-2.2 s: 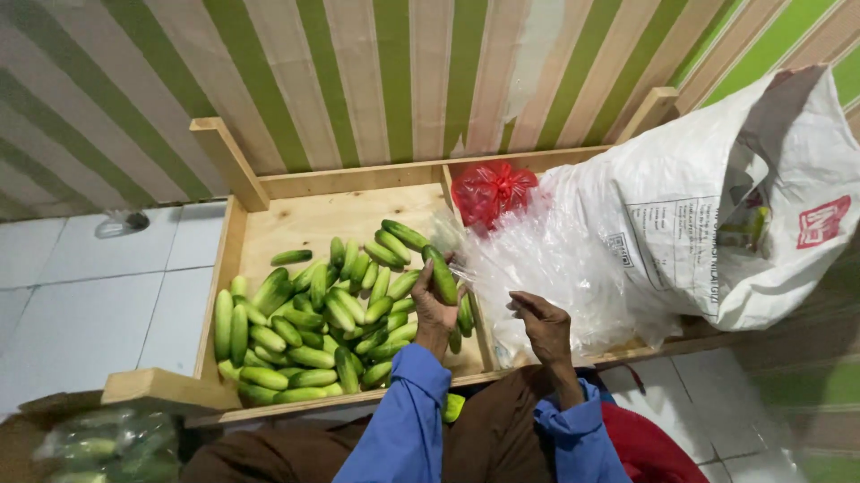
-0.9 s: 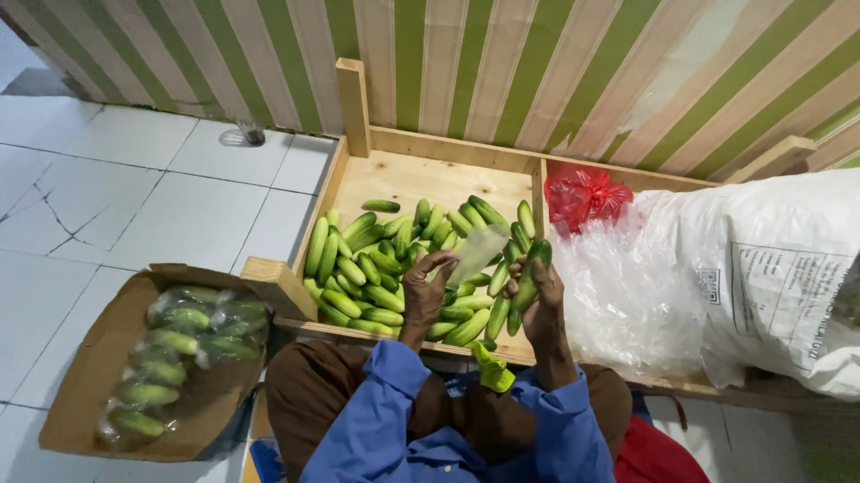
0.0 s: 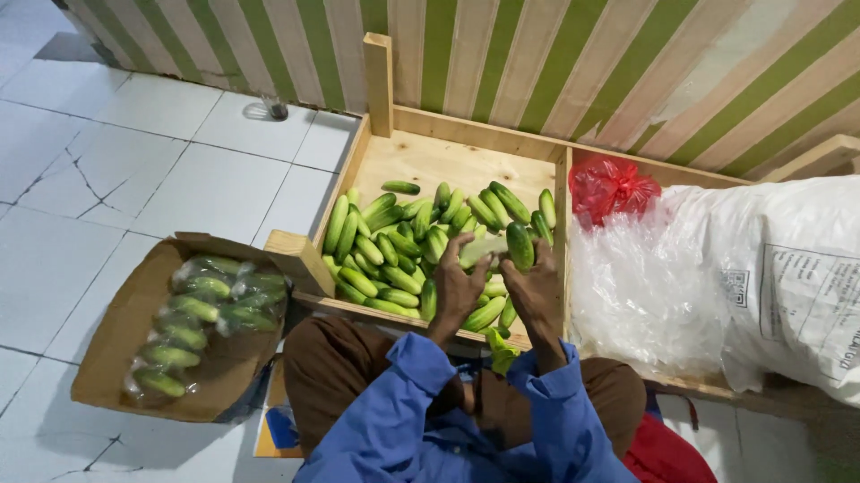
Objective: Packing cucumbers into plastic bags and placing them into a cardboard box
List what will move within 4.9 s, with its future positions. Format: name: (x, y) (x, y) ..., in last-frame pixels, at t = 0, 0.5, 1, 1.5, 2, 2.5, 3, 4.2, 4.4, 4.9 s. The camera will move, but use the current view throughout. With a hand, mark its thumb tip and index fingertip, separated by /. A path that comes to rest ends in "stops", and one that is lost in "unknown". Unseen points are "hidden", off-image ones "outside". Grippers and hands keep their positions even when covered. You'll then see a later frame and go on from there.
dark green cucumber: (520, 247) (524, 249) (518, 252) (507, 250) (500, 257) (511, 260) (537, 254) hidden hidden (460, 275)
clear plastic bag: (482, 250) (484, 258) (485, 258) (473, 253) (501, 234) (476, 256) (477, 254) (481, 258) (477, 256) (462, 268)
left hand: (488, 256)/(473, 235) (494, 265)/(477, 250) (468, 264)/(466, 258) (478, 262)/(460, 250) (466, 265)/(460, 259) (453, 250)/(457, 242) (461, 240)/(459, 237) (475, 246)/(477, 246) (471, 244)/(473, 243) (453, 246)/(453, 244)
right hand: (501, 261)/(513, 251) (505, 254)/(519, 248) (502, 257)/(519, 248) (488, 257)/(508, 247) (484, 264)/(504, 254) (493, 269)/(509, 258) (528, 248)/(530, 241) (489, 277)/(486, 254) (485, 283)/(469, 275) (478, 275)/(478, 274)

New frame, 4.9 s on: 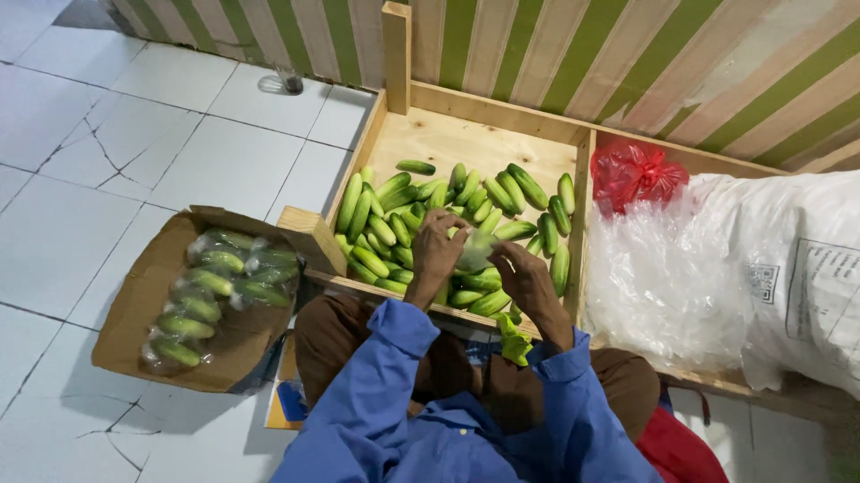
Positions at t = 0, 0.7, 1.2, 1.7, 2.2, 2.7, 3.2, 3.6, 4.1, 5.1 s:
dark green cucumber: (473, 258) (480, 271) (488, 274) (482, 281) (479, 287) (476, 293) (474, 298) (455, 316) (467, 320) (452, 274)
clear plastic bag: (476, 251) (490, 263) (491, 267) (483, 277) (493, 273) (502, 273) (479, 294) (463, 310) (469, 316) (453, 269)
left hand: (467, 228)/(467, 226) (488, 250)/(488, 242) (493, 248)/(482, 247) (485, 249)/(494, 254) (501, 271)/(493, 263) (486, 247)/(493, 260) (507, 275)/(500, 265) (495, 281)/(493, 279) (496, 282)/(501, 282) (454, 257)/(457, 223)
right hand: (491, 259)/(492, 258) (514, 249)/(520, 241) (508, 250)/(511, 241) (499, 263)/(514, 224) (511, 259)/(513, 254) (506, 270)/(514, 260) (508, 282)/(513, 267) (492, 285)/(495, 274) (497, 283)/(502, 271) (460, 258)/(461, 249)

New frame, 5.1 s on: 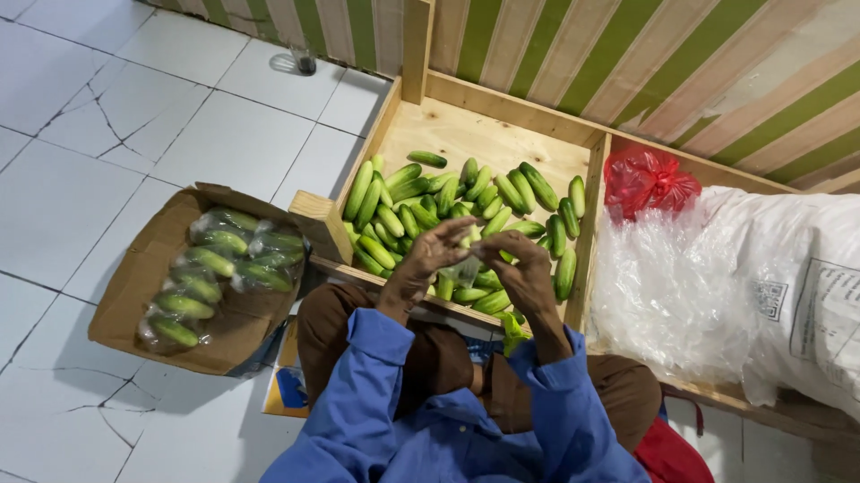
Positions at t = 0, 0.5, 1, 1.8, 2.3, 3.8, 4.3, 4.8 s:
dark green cucumber: (466, 272) (457, 252) (452, 281) (479, 254) (448, 270) stops
clear plastic bag: (468, 267) (457, 253) (451, 285) (479, 257) (443, 276) stops
left hand: (470, 254)/(474, 221) (445, 263)/(480, 277) (454, 302)/(455, 307) (472, 291)/(478, 280) (435, 280)/(434, 273) (439, 284)/(436, 278) (448, 289)/(448, 272) (442, 291)/(439, 286)
right hand: (476, 256)/(477, 247) (472, 277)/(468, 268) (451, 339)/(456, 330) (476, 298)/(470, 295) (448, 285)/(441, 280) (437, 289)/(443, 279) (452, 273)/(451, 280) (447, 290)/(446, 278)

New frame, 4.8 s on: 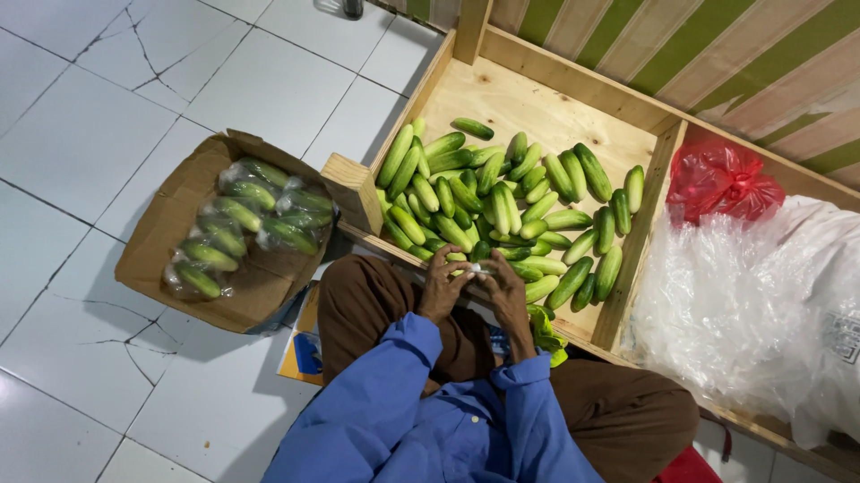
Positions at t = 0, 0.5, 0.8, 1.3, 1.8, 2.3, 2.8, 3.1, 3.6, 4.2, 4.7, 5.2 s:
dark green cucumber: (480, 252) (480, 254) (480, 255) (427, 259) (352, 265) (276, 266) (282, 263) (284, 263) (283, 265) (270, 268) stops
clear plastic bag: (477, 263) (481, 266) (481, 267) (476, 268) (342, 260) (269, 262) (278, 260) (280, 259) (279, 261) (266, 265) stops
left hand: (473, 274)/(470, 267) (480, 277)/(475, 273) (478, 271)/(474, 270) (476, 273)/(471, 269) (318, 261)/(320, 261) (243, 252)/(240, 256) (247, 247)/(253, 245) (240, 248)/(250, 248) (243, 251)/(242, 252) (296, 238)/(295, 238) (434, 237)/(440, 233) (442, 245)/(446, 230)
right hand: (479, 274)/(480, 261) (482, 281)/(484, 271) (482, 279)/(486, 275) (481, 264)/(481, 267) (352, 265)/(365, 227) (277, 300)/(273, 269) (268, 303)/(279, 278) (265, 305)/(281, 280) (263, 305)/(282, 279) (312, 277)/(309, 268) (440, 253)/(445, 233) (470, 244)/(472, 231)

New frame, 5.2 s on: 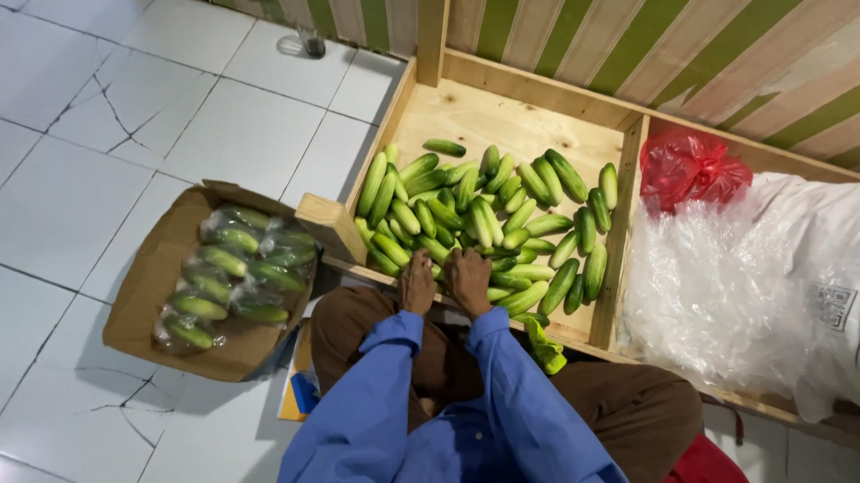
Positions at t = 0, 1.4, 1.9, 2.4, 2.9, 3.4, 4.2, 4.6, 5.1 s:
yellow-green cloth: (544, 347) (535, 341) (481, 330) (492, 323) (492, 324) (534, 281) (521, 327) (513, 337) (523, 350)
light green cucumber: hidden (465, 282) (486, 298) (499, 299) (499, 302) (512, 338) (515, 327) (509, 305) (534, 306)
left hand: (425, 264)/(427, 249) (461, 266)/(467, 255) (471, 288)/(476, 291) (482, 306)/(488, 281) (486, 298)/(493, 285) (497, 310)/(504, 296) (525, 300)/(519, 299) (502, 274)/(515, 291) (538, 282)/(537, 288)
right hand: (452, 260)/(453, 247) (539, 349)/(545, 333) (487, 363)/(481, 346) (499, 351)/(514, 331) (516, 338)/(512, 319) (552, 288)/(564, 266) (555, 373)/(544, 366) (526, 345)/(536, 349) (641, 322)/(637, 321)

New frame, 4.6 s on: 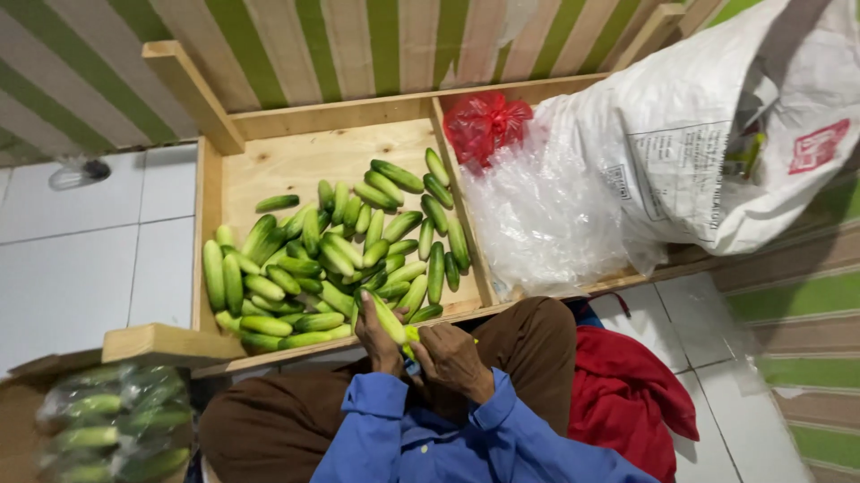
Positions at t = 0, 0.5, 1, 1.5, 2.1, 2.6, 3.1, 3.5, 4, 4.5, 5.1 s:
yellow-green cloth: (411, 341) (429, 347) stops
light green cucumber: (386, 318) (406, 307) (428, 294) (426, 298) (359, 298) (331, 309) (347, 301) (356, 308) (409, 289) (406, 288) (416, 290)
clear plastic bag: hidden hidden hidden hidden (401, 271) (373, 282) (362, 277) (358, 279) (352, 280) (345, 283) (350, 288)
left hand: (363, 295)/(387, 302) (397, 285)/(403, 290) (425, 269)/(432, 287) (421, 273)/(429, 286) (343, 288)/(354, 268) (314, 299)/(320, 287) (347, 296)/(342, 288) (333, 294)/(341, 280) (338, 284)/(338, 277) (383, 314)/(357, 301) (372, 313)/(363, 313)
right hand: (410, 346)/(422, 344) (489, 274)/(489, 275) (548, 214)/(562, 202) (565, 211)/(562, 200) (454, 283)/(451, 277) (441, 280)/(445, 280) (348, 325)/(356, 296) (347, 320)/(350, 309) (404, 294)/(396, 276) (379, 298)/(392, 286) (396, 304)/(407, 292)

